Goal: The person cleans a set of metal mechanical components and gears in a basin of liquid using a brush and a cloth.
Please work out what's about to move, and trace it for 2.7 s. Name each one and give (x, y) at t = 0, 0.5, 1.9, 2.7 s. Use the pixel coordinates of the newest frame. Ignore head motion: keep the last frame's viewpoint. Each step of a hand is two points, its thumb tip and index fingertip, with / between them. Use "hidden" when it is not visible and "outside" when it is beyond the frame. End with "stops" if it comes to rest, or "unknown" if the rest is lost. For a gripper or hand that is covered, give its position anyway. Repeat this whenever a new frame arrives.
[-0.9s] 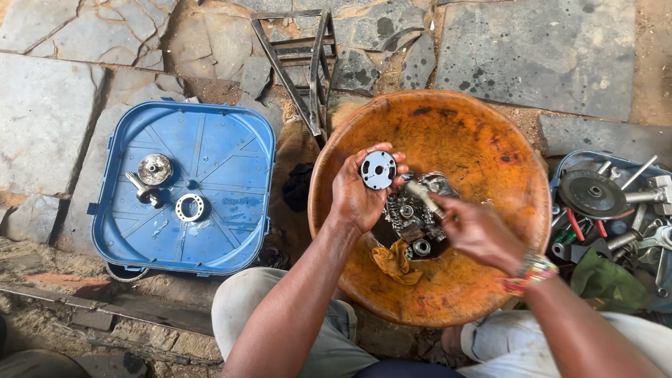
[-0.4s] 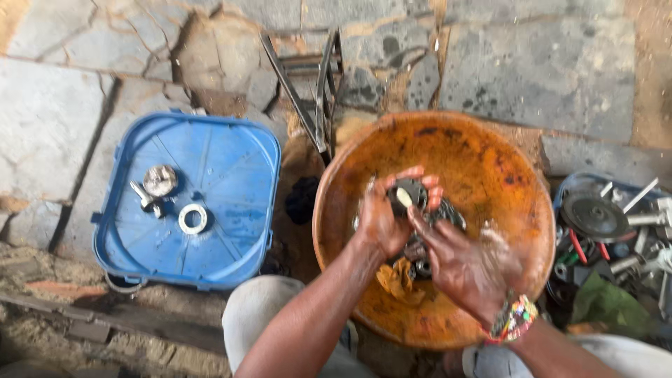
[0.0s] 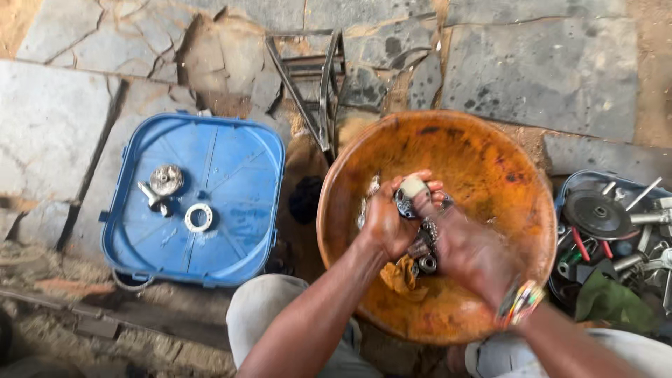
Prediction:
small pale scrubbing brush: (416, 190) (399, 207) (409, 203) (409, 193)
right hand: (449, 217)/(432, 186) (446, 227)/(432, 198) (440, 241)/(427, 221) (440, 231)/(420, 204)

